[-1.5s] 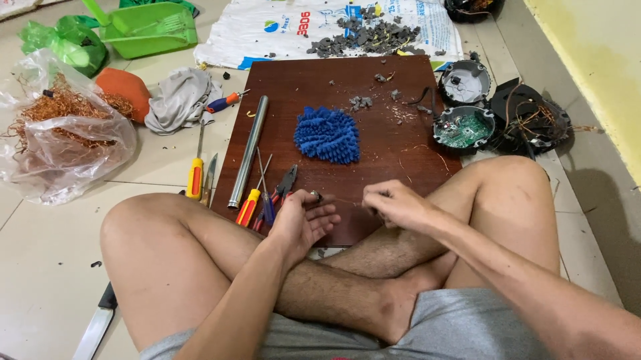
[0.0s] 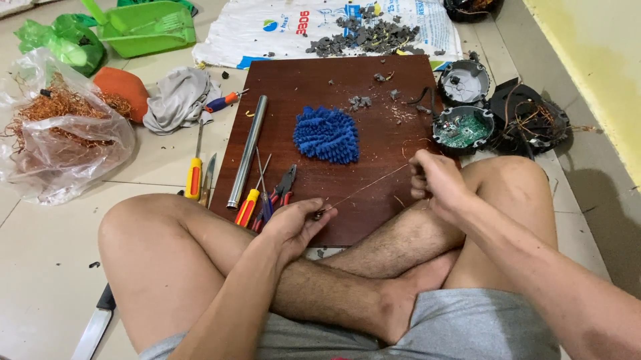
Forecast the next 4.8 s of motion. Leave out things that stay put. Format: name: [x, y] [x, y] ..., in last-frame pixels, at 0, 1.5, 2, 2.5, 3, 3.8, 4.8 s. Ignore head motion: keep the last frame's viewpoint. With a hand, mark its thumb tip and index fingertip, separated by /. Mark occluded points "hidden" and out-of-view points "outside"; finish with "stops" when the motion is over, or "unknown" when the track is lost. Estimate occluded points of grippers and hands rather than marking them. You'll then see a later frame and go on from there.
dark blue-handled screwdriver: [265, 195] [265, 195] [265, 195] [265, 195] [265, 195] [265, 195] [253, 190]
small dark wire coil: [319, 213] [323, 199] [329, 202] hidden hidden hidden hidden
thin copper wire strand: [371, 184] [420, 151] [398, 149] [367, 142] hidden hidden hidden
left hand: [317, 203]/[320, 202] [328, 204]/[320, 192] [331, 205]/[324, 199] [368, 195]/[356, 196] [358, 198]/[356, 199] [308, 203]/[298, 201] [289, 217]/[282, 208]
right hand: [409, 159]/[413, 171] [447, 135]/[452, 134] [395, 182]/[405, 169] [364, 154]/[363, 180] [526, 62]/[520, 59] [371, 148]/[378, 149] [481, 154]/[465, 162]

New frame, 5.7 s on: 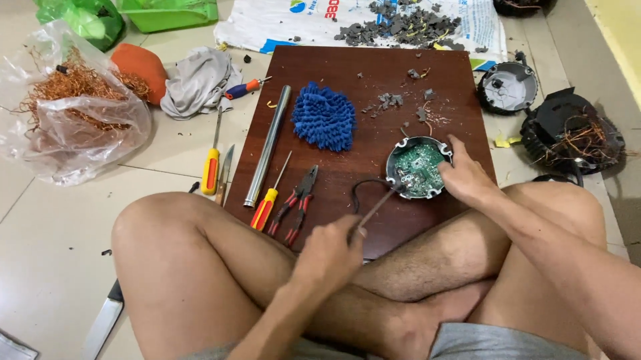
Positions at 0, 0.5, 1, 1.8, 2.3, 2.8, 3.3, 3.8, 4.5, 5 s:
round housing with green circuit board: [420, 168] [414, 195] [412, 202] [411, 202] [407, 202] [401, 205] [404, 206] [404, 206] [411, 196] [429, 177]
dark blue-handled screwdriver: [363, 221] [382, 250] [385, 249] [390, 247] [383, 243] [368, 228] [368, 210] [373, 206] [372, 221] [322, 207]
left hand: [357, 235]/[360, 223] [378, 264]/[382, 256] [381, 264]/[387, 260] [387, 262]/[389, 247] [378, 269]/[380, 243] [357, 239]/[361, 231] [356, 213]/[358, 214] [365, 210]/[365, 214] [367, 217]/[377, 217] [323, 211]/[314, 205]
right hand: [446, 168]/[452, 134] [423, 159]/[438, 161] [431, 163]/[428, 187] [432, 167]/[430, 180] [424, 167]/[423, 170] [416, 168]/[415, 172] [408, 168]/[408, 174] [406, 170]/[404, 175] [422, 162]/[421, 170] [449, 152]/[467, 161]

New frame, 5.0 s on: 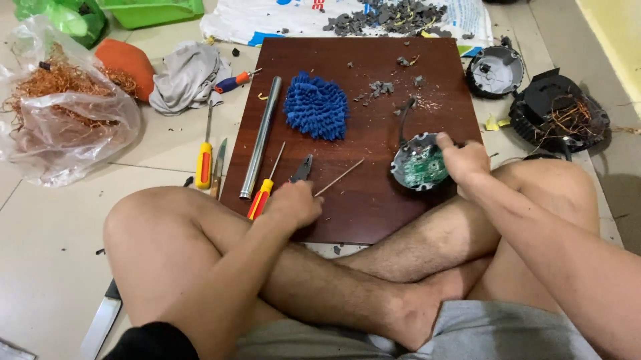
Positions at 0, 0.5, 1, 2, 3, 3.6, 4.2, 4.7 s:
round housing with green circuit board: [421, 163] [405, 170] [393, 188] [399, 184] [407, 165] stops
dark blue-handled screwdriver: [317, 195] [354, 187] stops
red and black pliers: [301, 174] [313, 171] [369, 178] [389, 208] [372, 197] [373, 201] [387, 206] [384, 204]
left hand: [318, 201]/[308, 195] [308, 188]/[292, 186] [354, 189]/[347, 176] [390, 194]/[382, 198] [361, 218]/[356, 194] [353, 218]/[350, 207] [367, 215]/[359, 203] [362, 216]/[353, 190]
right hand: [440, 138]/[458, 147] [414, 171]/[435, 161] [420, 185]/[438, 171] [412, 186]/[425, 177] [405, 183]/[407, 166] [430, 164]/[431, 163] [437, 162]/[432, 161] [428, 167]/[425, 159]

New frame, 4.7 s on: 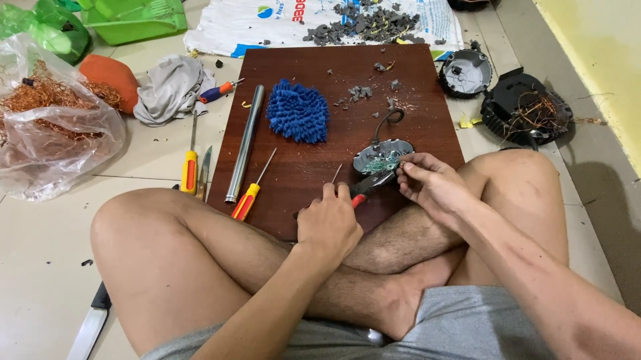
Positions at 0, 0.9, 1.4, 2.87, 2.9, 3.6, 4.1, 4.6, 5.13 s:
red and black pliers: [360, 194] [360, 195] [354, 195] [357, 196] [357, 196] [361, 198] [353, 190] [344, 183] [342, 185]
small copper-wound component: [400, 168] [394, 175] [390, 177] hidden hidden hidden hidden hidden hidden
left hand: [345, 213]/[336, 190] [345, 213]/[339, 199] [340, 214]/[338, 192] [347, 211]/[345, 178] [348, 212]/[345, 178] [346, 207]/[346, 187] [357, 209]/[341, 197] [366, 209]/[347, 193] [349, 206]/[337, 195]
right hand: [405, 164]/[402, 158] [398, 173]/[397, 166] [392, 173]/[393, 168] [383, 181]/[398, 176] [383, 181]/[398, 176] [383, 184]/[399, 176] [371, 241]/[368, 204] [339, 247]/[342, 219] [317, 239]/[329, 210]

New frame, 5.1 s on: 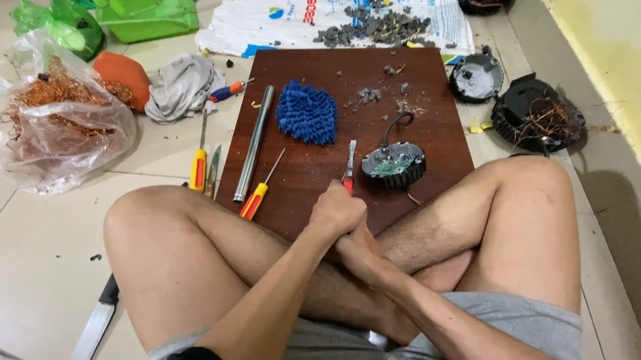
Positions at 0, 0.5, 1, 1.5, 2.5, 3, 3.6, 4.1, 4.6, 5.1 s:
red and black pliers: [348, 182] [334, 181] [283, 169] [292, 196] stops
left hand: [353, 204]/[341, 193] [336, 201]/[327, 194] [278, 183]/[268, 175] [297, 167]/[289, 155] [345, 216]/[352, 202] [341, 218]/[343, 219] [348, 219]/[353, 203] [350, 215]/[347, 208] [346, 214]/[348, 217] [340, 218]/[342, 216]
right hand: [322, 235]/[334, 206] [327, 243]/[331, 219] [339, 219]/[341, 202] [330, 217]/[331, 204] [353, 209]/[354, 204] [354, 213]/[350, 213] [359, 206]/[356, 207] [359, 209]/[355, 211] [357, 213]/[354, 219] [358, 213]/[353, 218]

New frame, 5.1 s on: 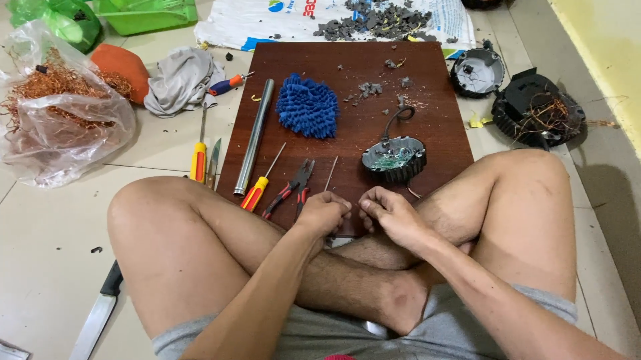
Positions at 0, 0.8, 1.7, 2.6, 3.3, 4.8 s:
left hand: [345, 210]/[348, 208] [347, 208]/[348, 218] [340, 190]/[345, 204] [358, 213]/[355, 220] [346, 193]/[348, 204] [345, 196]/[352, 208]
right hand: [364, 204]/[360, 209] [353, 213]/[354, 212] [362, 208]/[358, 210] [370, 189]/[367, 191] [372, 188]/[368, 188] [367, 203]/[367, 211]

